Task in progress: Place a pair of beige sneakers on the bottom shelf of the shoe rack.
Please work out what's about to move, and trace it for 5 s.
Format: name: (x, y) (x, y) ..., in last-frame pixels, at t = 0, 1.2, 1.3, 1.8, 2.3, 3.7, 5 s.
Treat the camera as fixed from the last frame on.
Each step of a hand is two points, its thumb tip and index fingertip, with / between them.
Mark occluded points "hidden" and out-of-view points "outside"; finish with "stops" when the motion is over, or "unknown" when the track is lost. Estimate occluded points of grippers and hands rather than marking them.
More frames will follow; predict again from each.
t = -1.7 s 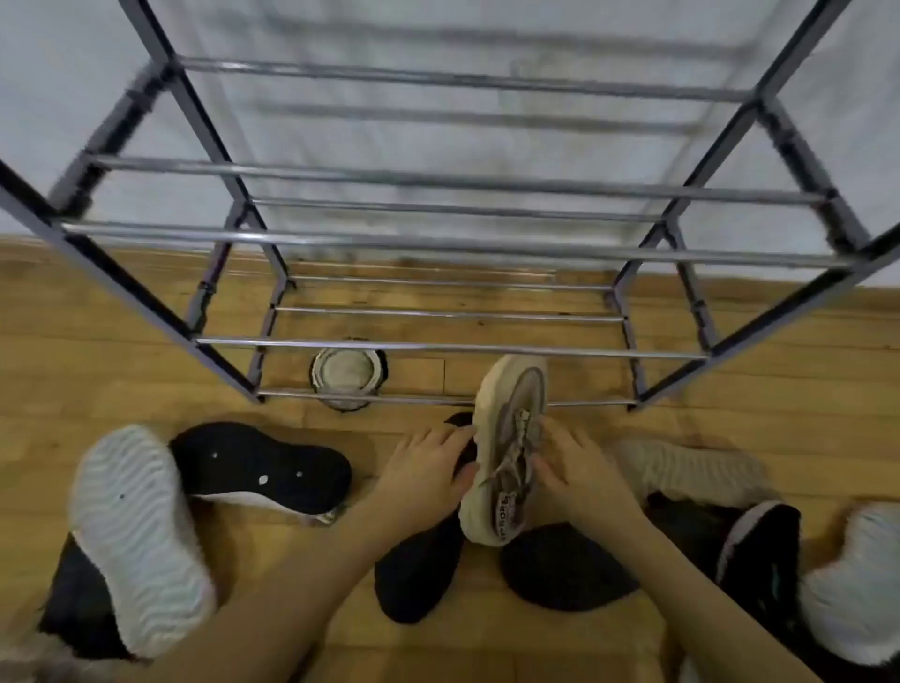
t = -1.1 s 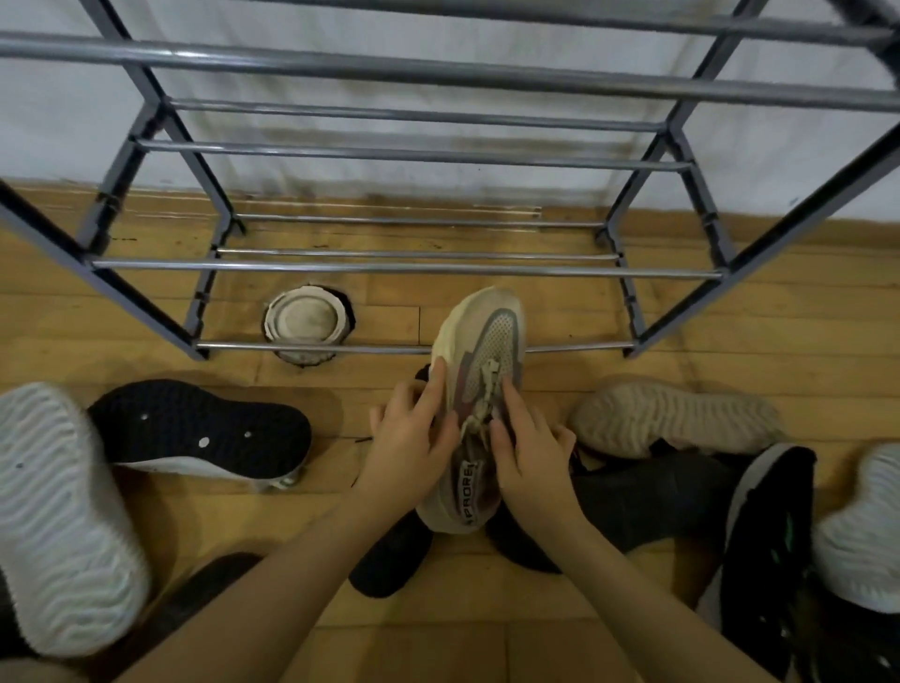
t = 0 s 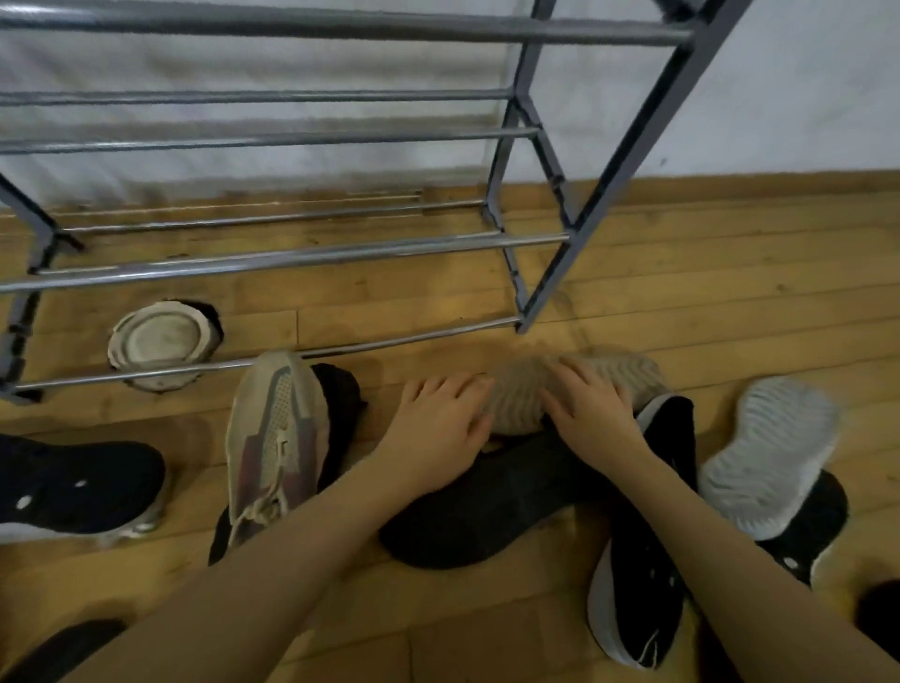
beige sneaker with yellow stripe: (570, 389) (490, 423) (447, 468) (430, 470) (456, 505) (94, 542) (25, 567)
beige sneaker with grey trim: outside outside outside outside outside outside (24, 679)
left hand: (493, 404)/(496, 367) (414, 421)/(420, 383) (396, 446)/(394, 415) (417, 479)/(413, 427) (416, 443)/(401, 377) (51, 467)/(39, 410) outside
right hand: (543, 387)/(546, 354) (464, 420)/(469, 402) (433, 458)/(438, 440) (447, 484)/(435, 451) (470, 454)/(462, 409) (106, 477)/(108, 425) outside

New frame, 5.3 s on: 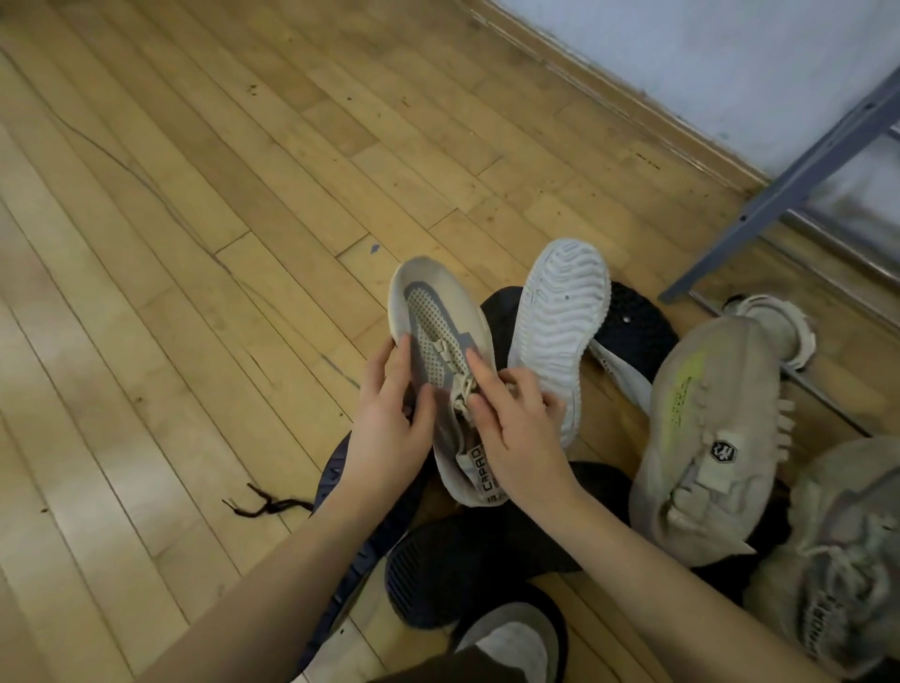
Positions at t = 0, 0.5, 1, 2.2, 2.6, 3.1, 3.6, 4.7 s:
beige sneaker with grey trim: (837, 556) (837, 556) (837, 556) (848, 538) outside outside outside (839, 279)
beige sneaker with grey trim: (447, 380) (726, 398) outside outside outside outside outside outside
left hand: (432, 382)/(407, 327) (680, 381)/(670, 316) outside outside outside outside outside (794, 360)/(831, 331)
right hand: (474, 393)/(465, 346) (785, 419)/(841, 360) outside outside outside outside outside (857, 378)/(859, 352)

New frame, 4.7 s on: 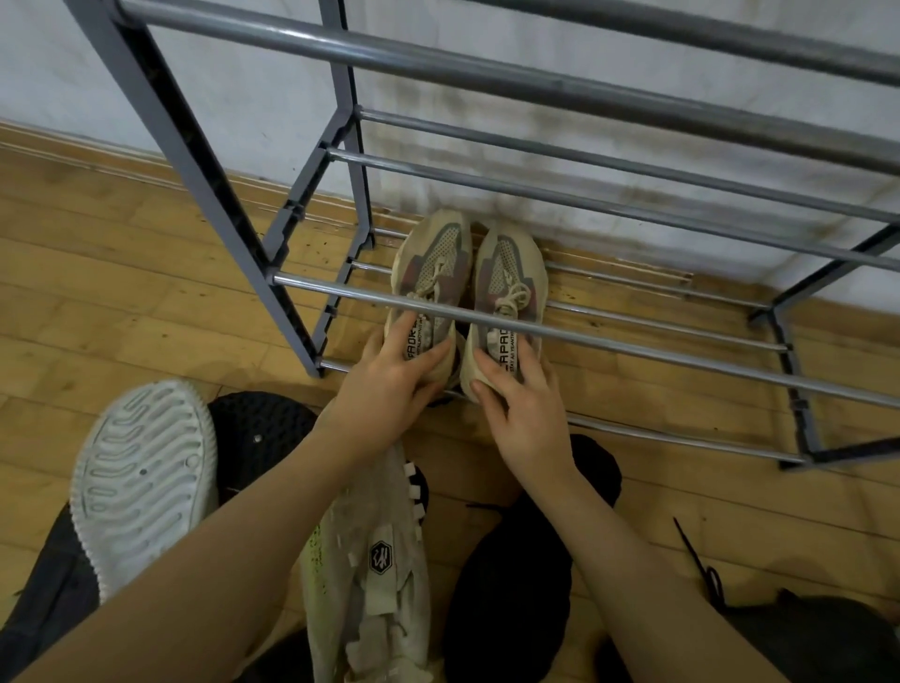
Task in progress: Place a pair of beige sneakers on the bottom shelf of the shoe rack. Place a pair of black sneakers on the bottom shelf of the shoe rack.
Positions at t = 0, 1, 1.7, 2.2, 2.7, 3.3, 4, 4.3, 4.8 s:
black sneaker with grey mesh: (523, 570) (523, 570) (557, 589) (628, 653) (753, 603) outside (567, 620) (575, 633) (570, 621)
black sneaker with orange marks: (773, 645) (773, 645) (773, 645) (773, 645) (773, 645) (773, 645) (773, 645) (773, 645) (746, 672)
left hand: (434, 386)/(446, 344) (558, 538)/(549, 475) (592, 515)/(584, 442) (666, 593)/(690, 532) (784, 635)/(764, 536) (585, 669)/(540, 571) (572, 583)/(553, 515) (598, 604)/(584, 530) (756, 679)/(732, 589)
right hand: (477, 382)/(475, 352) (592, 523)/(593, 473) (632, 524)/(657, 467) (738, 605)/(753, 540) (808, 646)/(828, 572) outside/(637, 628) (606, 582)/(604, 529) (648, 612)/(636, 555) (767, 670)/(765, 596)

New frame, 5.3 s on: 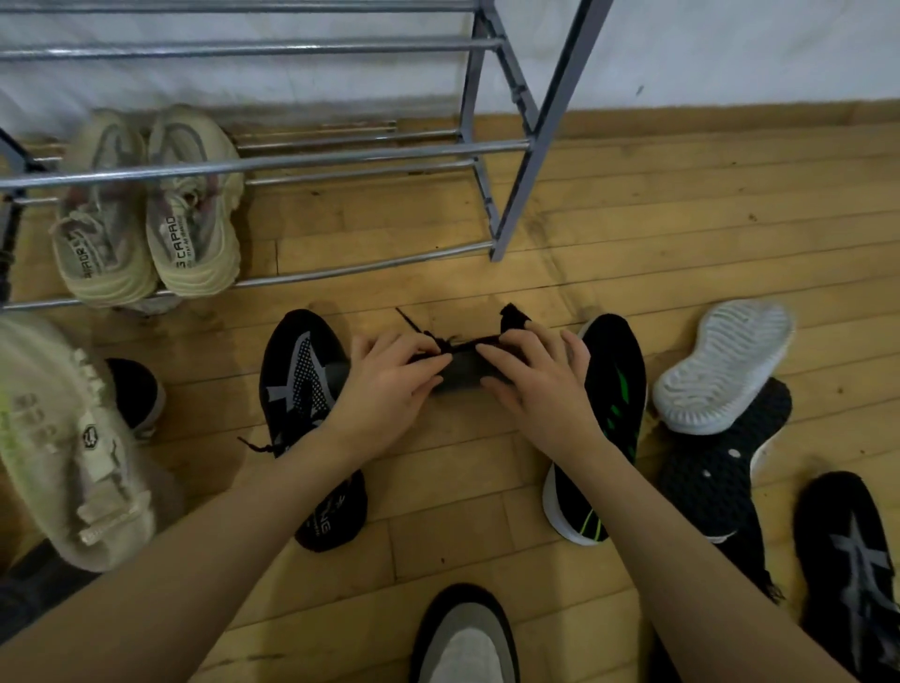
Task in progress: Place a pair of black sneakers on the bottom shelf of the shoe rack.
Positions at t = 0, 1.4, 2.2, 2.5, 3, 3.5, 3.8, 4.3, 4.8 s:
beige sneaker with yellow stripe: (70, 439) (70, 439) (70, 439) (70, 439) (70, 439) (2, 455) (19, 504) outside outside
black sneaker with orange marks: (461, 366) (415, 393) (428, 393) (439, 399) stops
black sneaker with red heel stripe: (35, 591) (35, 591) (35, 591) (35, 591) (35, 591) (35, 591) (35, 591) (35, 591) (44, 667)
left hand: (437, 371)/(447, 358) (363, 407)/(326, 351) (359, 373)/(354, 341) (166, 388)/(175, 357) outside (19, 457)/outside (91, 488)/(58, 437) (37, 545)/(57, 499) (87, 655)/(40, 557)
right hand: (487, 373)/(485, 345) (427, 430)/(417, 379) (409, 402)/(422, 356) (268, 371)/(266, 330) outside (46, 451)/(50, 389) (111, 466)/(142, 402) (77, 510)/(89, 458) (68, 567)/(80, 524)

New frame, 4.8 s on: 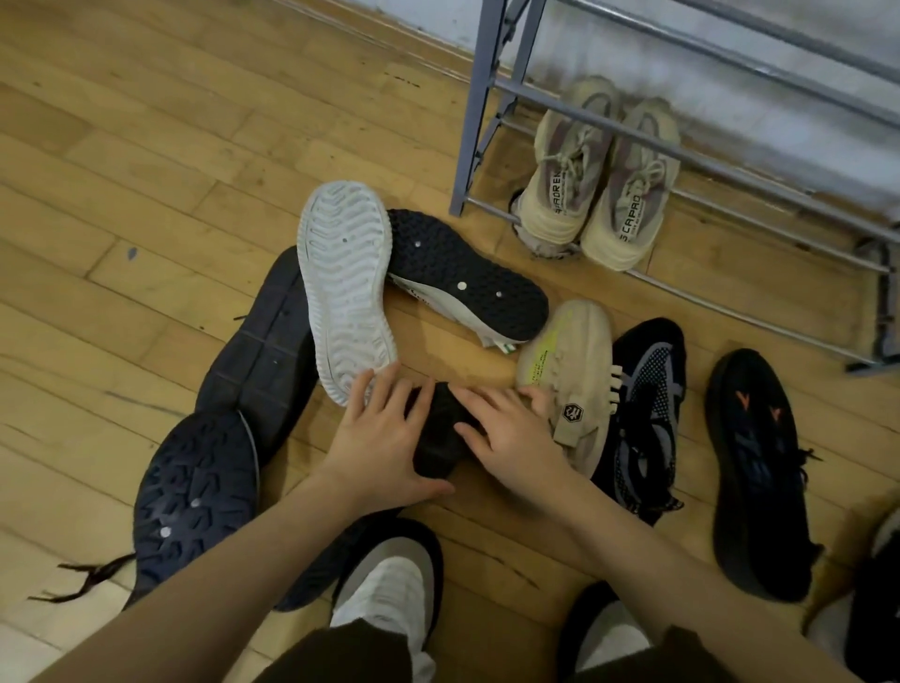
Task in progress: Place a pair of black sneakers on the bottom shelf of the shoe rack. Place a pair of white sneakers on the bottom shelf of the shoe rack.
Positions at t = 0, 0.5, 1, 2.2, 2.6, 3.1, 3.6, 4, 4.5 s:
black sneaker with red heel stripe: (394, 472) (455, 401) (535, 370) (541, 340) (681, 401) (683, 450) (705, 462) (713, 443) (713, 443)
left hand: (453, 493)/(421, 394) (503, 421)/(481, 317) (577, 346)/(575, 263) (554, 349)/(529, 266) (699, 382)/(683, 305) (747, 437)/(705, 384) (820, 449)/(812, 391) outside outside
right hand: (458, 419)/(452, 388) (532, 376)/(538, 312) (603, 311)/(631, 256) (588, 329)/(621, 267) (763, 387)/(813, 330) (769, 443)/(795, 407) (833, 473)/(829, 442) outside outside

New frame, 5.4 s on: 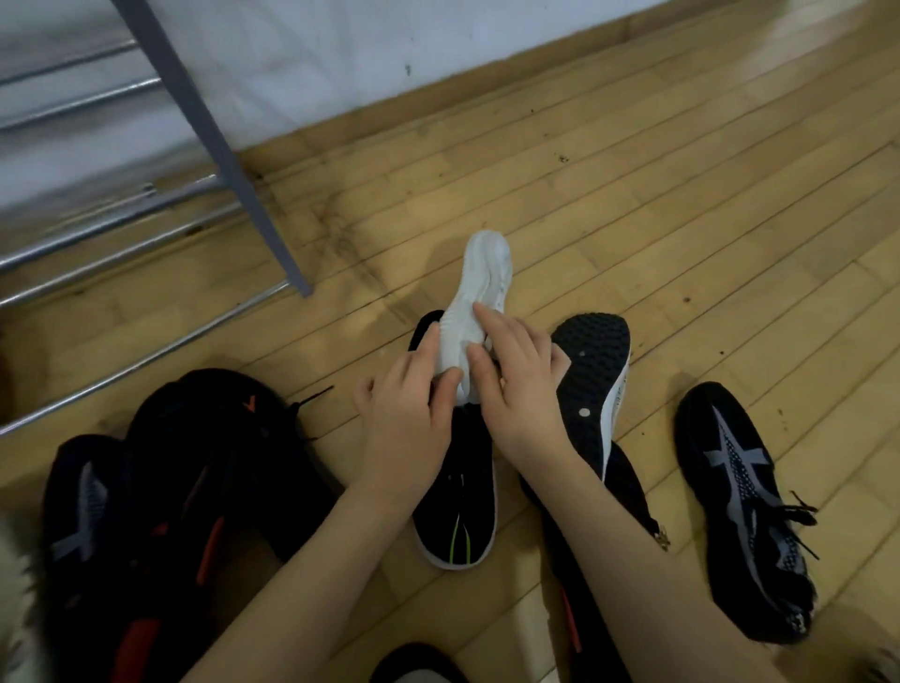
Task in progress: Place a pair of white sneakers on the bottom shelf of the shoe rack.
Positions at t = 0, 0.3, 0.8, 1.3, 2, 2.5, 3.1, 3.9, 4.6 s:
white sneaker: (475, 313) (389, 365) (386, 366) (328, 371) outside outside outside stops
left hand: (452, 368)/(434, 327) (352, 451)/(346, 414) (363, 399)/(333, 351) (299, 377)/(260, 333) outside outside outside outside outside
right hand: (471, 341)/(472, 304) (374, 417)/(366, 384) (391, 382)/(408, 334) (327, 382)/(336, 332) outside outside outside outside outside

